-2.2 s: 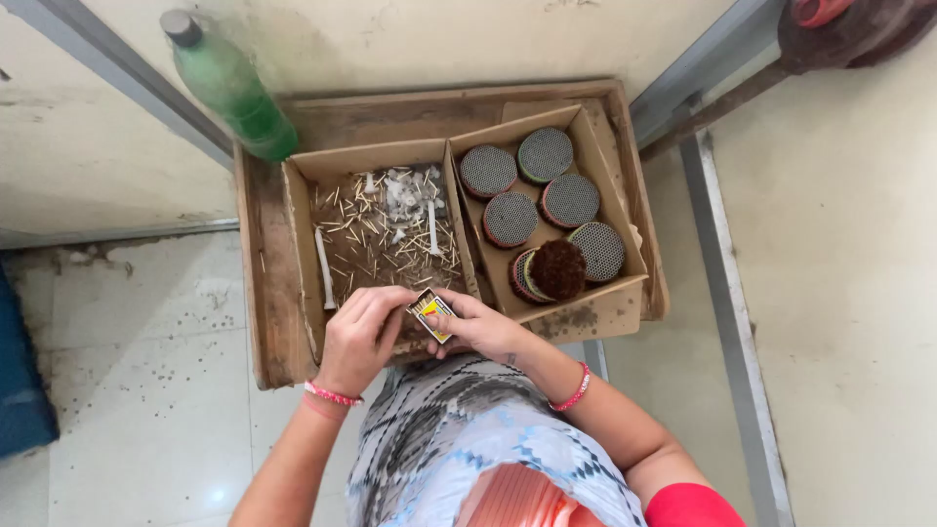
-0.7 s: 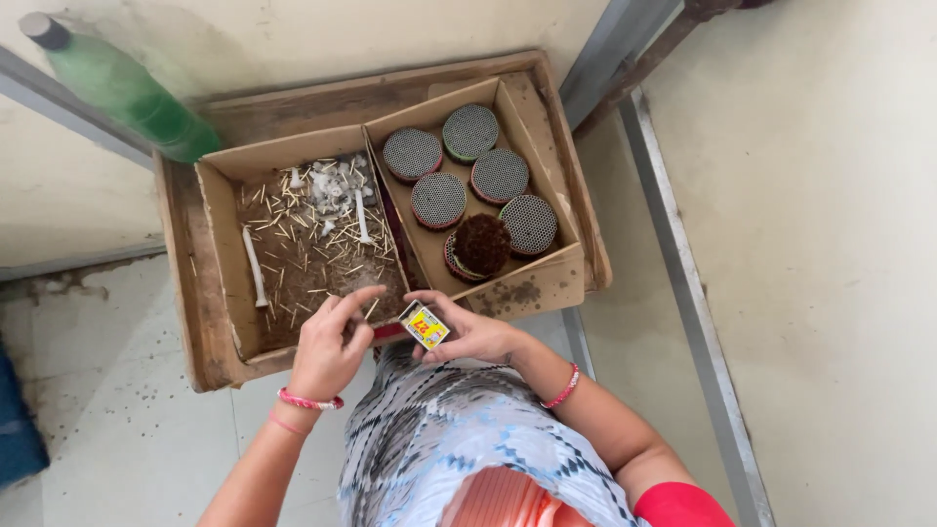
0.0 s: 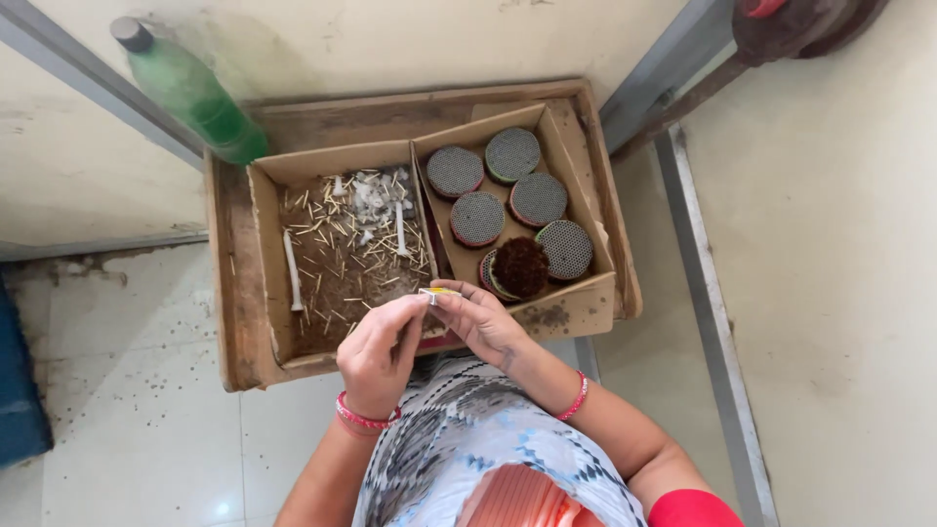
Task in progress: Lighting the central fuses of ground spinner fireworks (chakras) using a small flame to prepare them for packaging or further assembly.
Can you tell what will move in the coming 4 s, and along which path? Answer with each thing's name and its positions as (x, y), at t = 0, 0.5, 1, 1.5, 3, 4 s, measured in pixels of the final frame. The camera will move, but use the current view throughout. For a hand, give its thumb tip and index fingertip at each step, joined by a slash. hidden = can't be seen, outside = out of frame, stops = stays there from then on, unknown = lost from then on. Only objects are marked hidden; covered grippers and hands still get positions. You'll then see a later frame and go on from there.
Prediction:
yellow matchbox: (439, 294) (394, 254) (306, 242) stops
wooden matchstick: (423, 299) (263, 220) (268, 217) (340, 204) (365, 201) (367, 201)
left hand: (419, 311)/(417, 300) (261, 230)/(261, 224) (270, 229)/(265, 225) (342, 211)/(339, 207) (365, 207)/(362, 203) (246, 247)/(243, 238)
right hand: (446, 297)/(434, 284) (385, 262)/(394, 243) (380, 248)/(390, 225) (390, 239)/(398, 228) (392, 237)/(399, 228) (403, 237)/(405, 226)

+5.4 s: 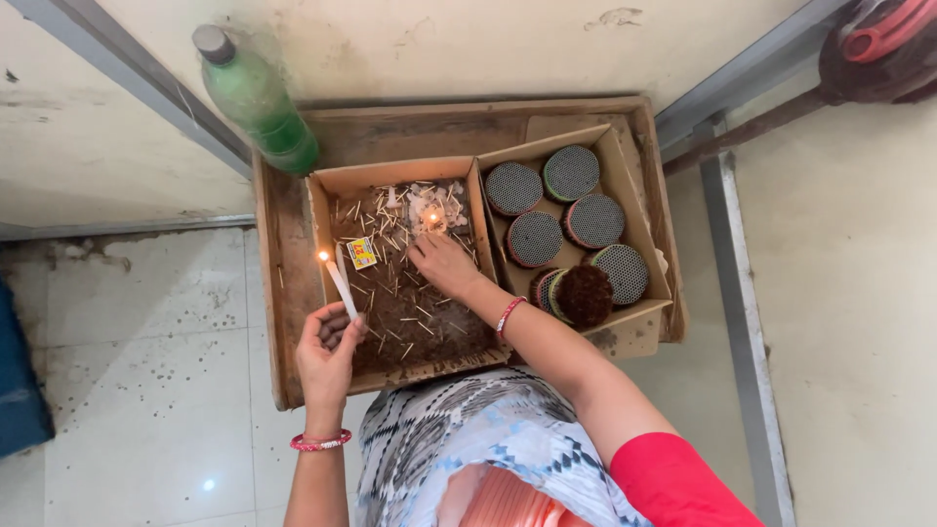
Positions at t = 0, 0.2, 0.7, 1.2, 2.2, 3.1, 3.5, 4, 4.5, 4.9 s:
thin white candle: (343, 291) (340, 293) (367, 292) (370, 285) (436, 302) (418, 312) (423, 314) (420, 311) (411, 306) (409, 319)
round bundle of firework tubes with green band: (580, 296) (580, 296) (580, 296) (580, 296) (505, 290) (505, 288) (503, 282) (501, 282) (495, 281) (488, 267)
left hand: (358, 322)/(346, 307) (355, 323)/(345, 308) (377, 324)/(369, 309) (383, 318)/(374, 300) (417, 325)/(415, 307) (401, 332)/(398, 317) (405, 337)/(402, 320) (403, 332)/(400, 318) (396, 328)/(393, 313) (394, 341)/(389, 326)
right hand: (425, 261)/(417, 251) (448, 242)/(449, 230) (468, 218)/(465, 209) (467, 243)/(474, 206) (517, 305)/(505, 275) (526, 279)/(507, 278) (523, 271)/(504, 274) (524, 271)/(505, 273) (516, 269)/(497, 268) (504, 253)/(489, 253)

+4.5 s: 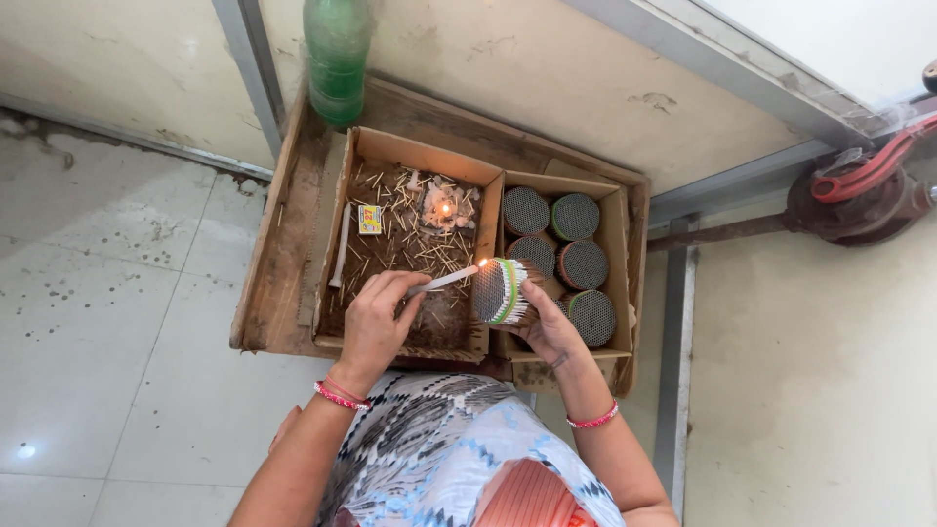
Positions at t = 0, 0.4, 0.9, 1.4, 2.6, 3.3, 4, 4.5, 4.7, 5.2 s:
thin white candle: (444, 280) (448, 286) (437, 284) (445, 286) (443, 284) (450, 290) (437, 279) (450, 286) (455, 295) (448, 299)
round bundle of firework tubes with green band: (504, 291) (502, 276) (498, 277) (503, 273) (505, 276) (509, 274) (503, 278) stops
left hand: (421, 296)/(424, 280) (424, 304)/(427, 287) (414, 301)/(416, 285) (421, 302)/(423, 287) (418, 300)/(422, 284) (427, 307)/(429, 290) (416, 294)/(418, 279) (425, 303)/(427, 286) (428, 314)/(431, 297) (423, 317)/(425, 303)
right hand: (529, 284)/(505, 282) (524, 267)/(502, 266) (522, 267)/(500, 263) (526, 261)/(504, 260) (534, 263)/(508, 262) (535, 262)/(511, 261) (530, 266)/(506, 263) stops

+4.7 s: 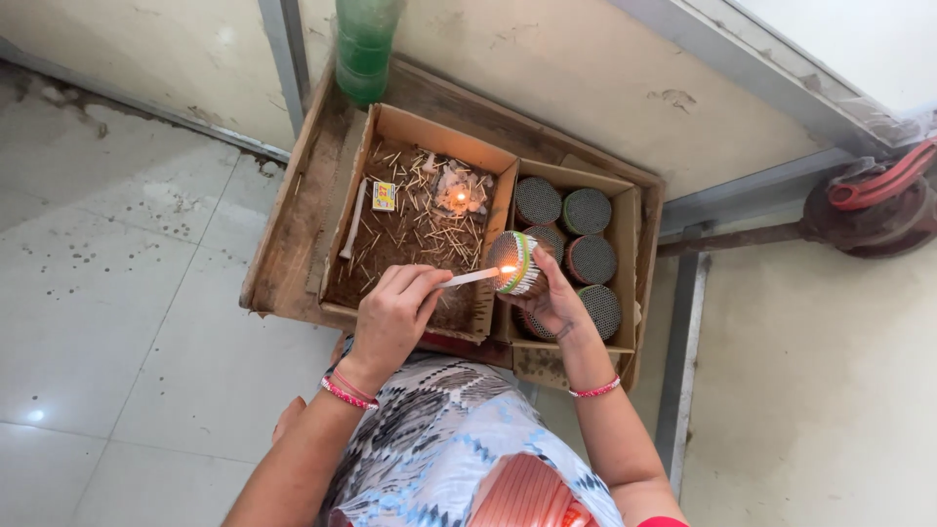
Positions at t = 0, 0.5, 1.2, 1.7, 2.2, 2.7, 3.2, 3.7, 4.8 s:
thin white candle: (468, 277) (461, 281) (441, 268) (437, 265) (432, 266) (441, 255) (447, 263) (451, 254) (448, 254)
left hand: (441, 293)/(445, 276) (435, 297)/(438, 282) (411, 277)/(420, 263) (406, 272)/(414, 258) (404, 275)/(413, 259) (408, 264)/(417, 248) (416, 270)/(425, 256) (420, 263)/(429, 249) (415, 263)/(428, 248)

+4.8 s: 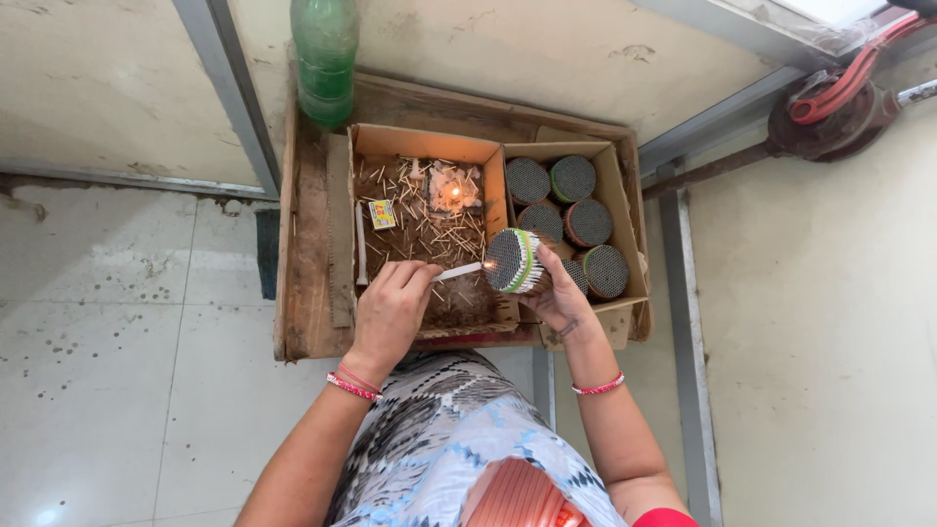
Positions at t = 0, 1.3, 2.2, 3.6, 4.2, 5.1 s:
thin white candle: (458, 271) (469, 269) (472, 279) (460, 270) (464, 230) (474, 188)
round bundle of firework tubes with green band: (515, 261) (513, 263) (521, 259) (517, 266) (477, 279) (495, 240)
left hand: (429, 287)/(438, 271) (441, 286)/(448, 268) (445, 293)/(451, 278) (433, 285)/(439, 270) (440, 269)/(442, 257) (495, 217)/(463, 147)
right hand: (547, 249)/(522, 248) (541, 249)/(516, 250) (550, 246)/(526, 245) (549, 253)/(522, 253) (508, 267)/(462, 253) (493, 234)/(465, 220)

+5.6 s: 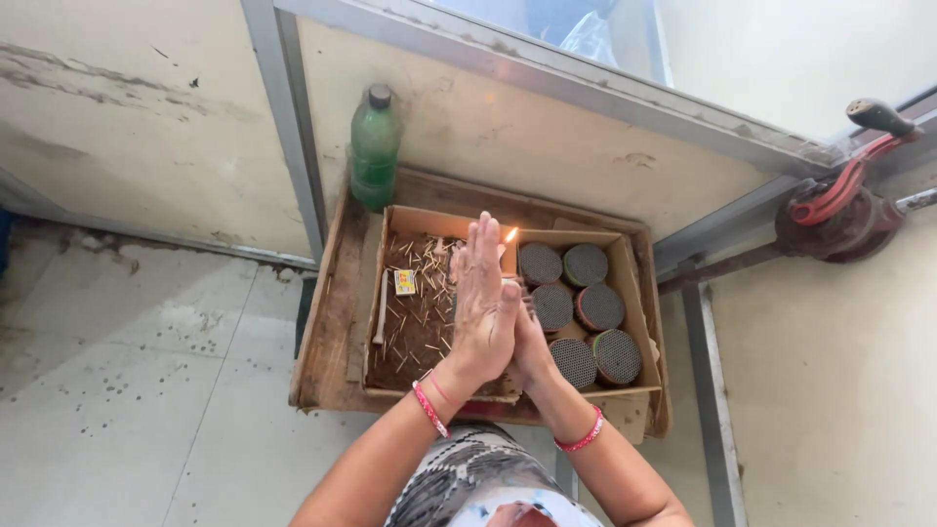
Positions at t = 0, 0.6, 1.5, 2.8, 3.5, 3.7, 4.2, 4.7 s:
thin white candle: (501, 252) (507, 254) (507, 255) (491, 263) (462, 333) (452, 335) stops
round bundle of firework tubes with green band: (515, 303) (512, 321) (507, 323) (498, 325) (513, 333) stops
left hand: (507, 278)/(478, 217) (424, 274)/(396, 228) (469, 271)/(440, 204) (467, 300)/(475, 288) (445, 347)/(443, 333) (439, 350)/(436, 336) stops
right hand: (515, 292)/(490, 277) (558, 294)/(516, 276) (538, 305)/(507, 280) (525, 306)/(494, 286) (536, 333)/(518, 329) stops

